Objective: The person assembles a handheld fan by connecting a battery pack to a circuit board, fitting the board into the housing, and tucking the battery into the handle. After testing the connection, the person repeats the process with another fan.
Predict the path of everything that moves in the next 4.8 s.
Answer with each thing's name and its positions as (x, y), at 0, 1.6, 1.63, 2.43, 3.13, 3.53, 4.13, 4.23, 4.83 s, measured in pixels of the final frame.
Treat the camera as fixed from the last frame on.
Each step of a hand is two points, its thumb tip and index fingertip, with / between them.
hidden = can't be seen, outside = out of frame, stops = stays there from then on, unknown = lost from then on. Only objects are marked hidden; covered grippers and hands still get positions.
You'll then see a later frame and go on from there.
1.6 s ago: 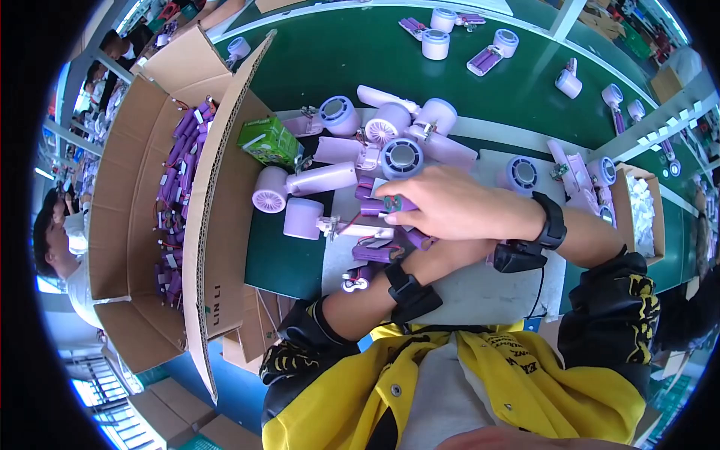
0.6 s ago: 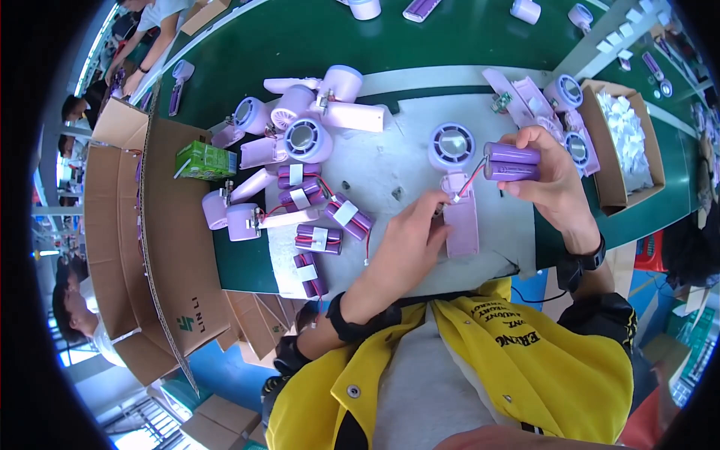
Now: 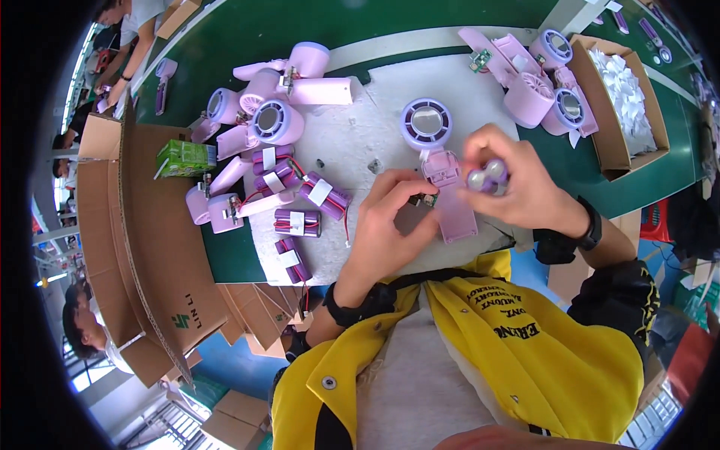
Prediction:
purple battery pack: (488, 178) (471, 190) (472, 191) (470, 182) hidden hidden hidden hidden (473, 203)
small green circuit board: (426, 199) (407, 184) (410, 185) (418, 186) (418, 201) (396, 211) (423, 199) (422, 200) (433, 201)
left hand: (432, 211)/(431, 191) (411, 203)/(408, 180) (411, 204)/(408, 181) (429, 214)/(429, 200) (417, 230)/(405, 186) (401, 233)/(394, 199) (424, 228)/(415, 186) (423, 228)/(415, 187) (430, 220)/(430, 184)
right hand: (460, 200)/(463, 170) (437, 189)/(439, 181) (437, 189)/(439, 181) (446, 216)/(445, 200) (446, 216)/(445, 207) (428, 226)/(434, 222) (450, 220)/(449, 211) (449, 219)/(449, 211) (445, 205)/(436, 184)

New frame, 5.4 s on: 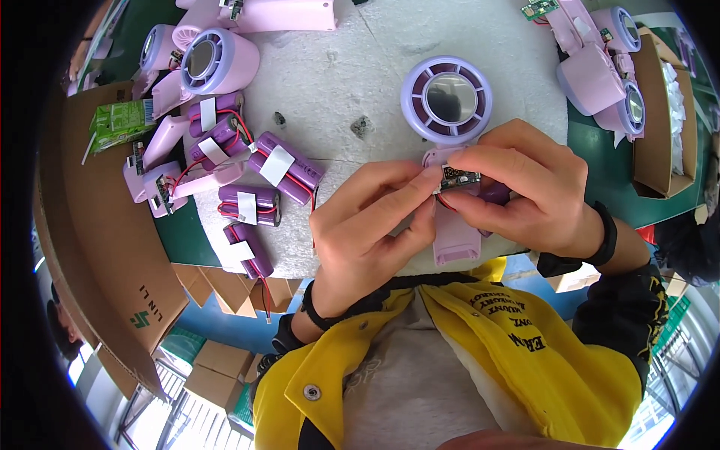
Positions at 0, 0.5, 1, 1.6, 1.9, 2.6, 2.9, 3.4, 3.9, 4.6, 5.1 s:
purple battery pack: (494, 192) (494, 194) (496, 191) (500, 214) (493, 221) (498, 208) (505, 202) (507, 191) (508, 194) stops
small green circuit board: (457, 179) (457, 178) (460, 173) (454, 176) (451, 180) (459, 164) (464, 177) (460, 174) (463, 176) (461, 182) (462, 184)
left hand: (422, 202)/(433, 169) (422, 197)/(437, 170) (424, 198)/(435, 168) (426, 201)/(444, 150) (433, 202)/(454, 153) (430, 186)/(456, 163) (428, 191)/(464, 167) (436, 186)/(467, 162) (440, 187)/(472, 162) (438, 192)/(467, 167) (438, 193)/(467, 169)
right hand: (455, 191)/(452, 157) (455, 188)/(452, 155) (456, 183)/(454, 153) (465, 183)/(470, 163) (468, 184)/(470, 168) (469, 177)/(475, 154) (512, 204)/(520, 179) (531, 213)/(532, 203) (533, 211)/(532, 198) (536, 215)/(538, 212) (590, 182)/(590, 172)

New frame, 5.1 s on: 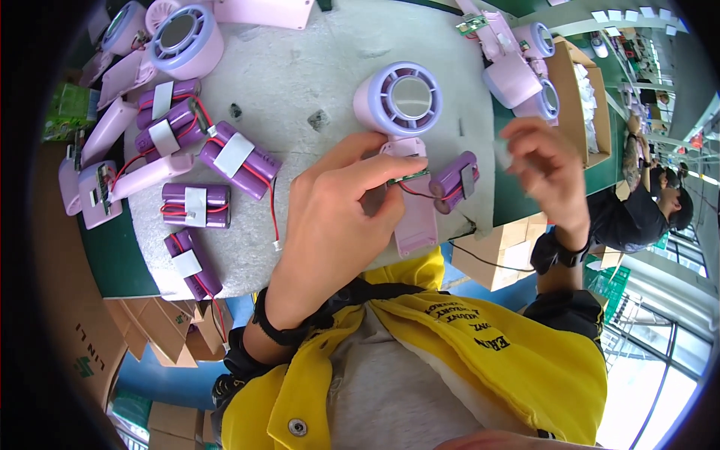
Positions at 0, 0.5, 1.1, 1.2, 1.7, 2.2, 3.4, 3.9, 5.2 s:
purple battery pack: (453, 182) (447, 190) (482, 222) (484, 225) (469, 233) (433, 225) (423, 211) (424, 219) hidden
small green circuit board: (409, 177) (410, 176) (426, 172) hidden hidden hidden hidden hidden hidden
left hand: (386, 189)/(414, 161) (386, 188)/(414, 159) (403, 194)/(422, 158) (404, 194)/(422, 159) (410, 196)/(424, 160) (413, 195)/(427, 158) (413, 223)/(430, 160) (417, 223)/(432, 168) (462, 186)/(466, 159)
right hand: (521, 164)/(520, 156) (465, 208)/(462, 160) (504, 260)/(459, 160) (512, 274)/(460, 165) (481, 271)/(452, 195) (447, 263)/(432, 191) (431, 250)/(432, 189) (438, 247)/(429, 199) outside

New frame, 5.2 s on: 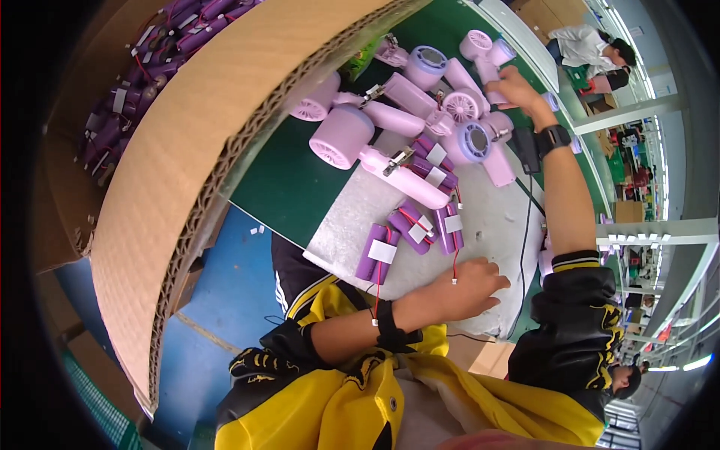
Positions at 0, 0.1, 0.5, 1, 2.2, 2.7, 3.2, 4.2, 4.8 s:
pink handheld fan with open handle: (484, 62) (494, 64) (548, 182) (506, 242) (498, 251) (489, 252) (486, 251) (486, 245) (491, 253)
purple battery pack: (449, 227) (449, 227) (449, 227) (449, 227) (510, 280) (492, 297) (482, 300) (483, 300) (490, 289)
small green circuit board: hidden hidden (544, 172) (488, 252) (469, 267) (468, 274) (468, 269) (467, 266) (469, 259)
left hand: (492, 300)/(503, 285) (493, 303)/(503, 287) (495, 294)/(510, 273) (477, 280)/(499, 258) (467, 282)/(474, 263) (462, 284)/(478, 266) stops
right hand: (483, 83)/(499, 72) (503, 89)/(515, 78) (550, 204)/(548, 191) (496, 298)/(499, 281) (509, 263)/(504, 263) (478, 281)/(498, 283) (472, 283)/(490, 285) (475, 288)/(487, 279) (476, 281)/(490, 274)

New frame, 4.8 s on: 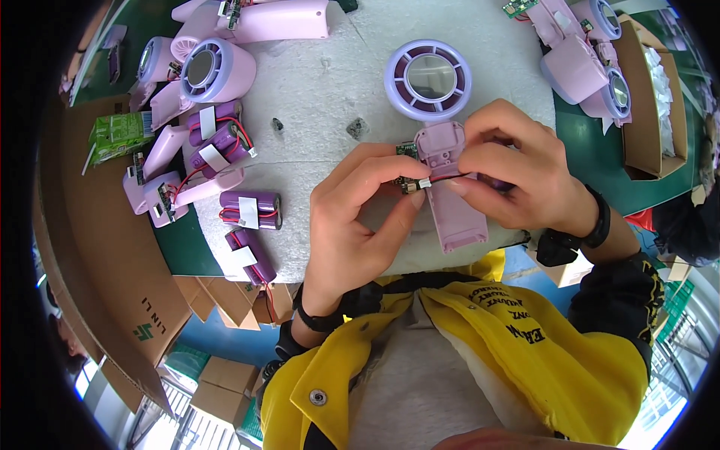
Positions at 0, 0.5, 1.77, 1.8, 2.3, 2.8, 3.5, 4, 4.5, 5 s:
purple battery pack: (497, 180) (493, 157) (494, 151) (494, 151) (493, 189) (492, 180) (491, 188) (503, 173) (505, 176) (502, 184)
small green circuit board: (409, 169) (410, 168) (415, 174) (415, 174) (437, 172) (445, 166) (454, 175) (446, 164) (444, 162) (446, 168)
left hand: (420, 200)/(422, 170) (430, 210)/(427, 186) (418, 206)/(416, 164) (419, 206)/(417, 164) (421, 197)/(436, 158) (416, 187)/(424, 155) (423, 196)/(432, 170) (428, 189)/(429, 144) (423, 187)/(426, 141) (427, 179)/(434, 140)
right hand: (457, 183)/(467, 168) (452, 201)/(456, 185) (450, 195)/(445, 181) (450, 195)/(446, 180) (446, 185)/(440, 155) (450, 178)/(445, 147) (454, 186)/(441, 155) (454, 175)/(448, 148) (462, 171)/(457, 149) (459, 173)/(453, 154)

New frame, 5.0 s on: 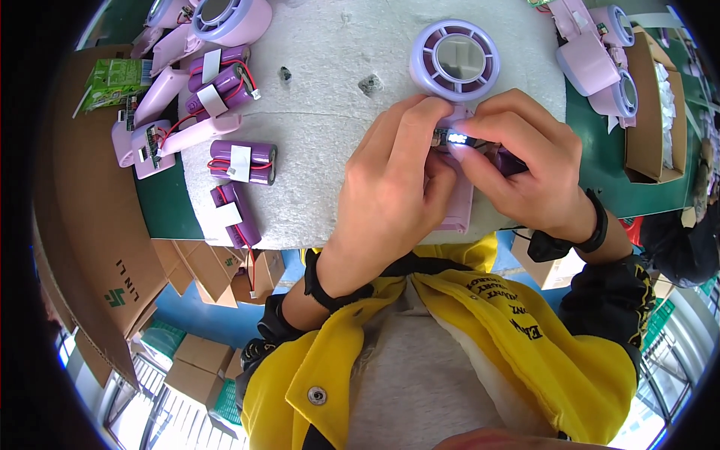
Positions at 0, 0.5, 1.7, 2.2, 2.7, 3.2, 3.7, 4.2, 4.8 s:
pink handheld fan with open handle: (456, 105) (459, 103) (466, 106) (466, 109) (468, 110) (464, 111) (464, 110) (463, 116) (463, 130)
purple battery pack: (510, 161) (520, 151) (529, 162) (526, 170) (529, 161) (532, 153) (535, 145) (531, 171) (517, 169)
small green circuit board: (453, 138) (459, 137) (465, 145) (461, 143) (462, 144) (464, 141) (478, 139) (475, 147) (463, 160)
left hand: (432, 150)/(446, 106) (429, 155)/(450, 108) (438, 164)/(463, 110) (437, 163)/(467, 111) (439, 161)/(472, 111) (441, 150)/(466, 109) (441, 145)/(468, 118) (436, 159)/(478, 132) (445, 170)/(474, 145)
right hand: (465, 147)/(463, 123) (476, 149)/(471, 127) (486, 153)/(478, 131) (482, 151)/(478, 129) unknown

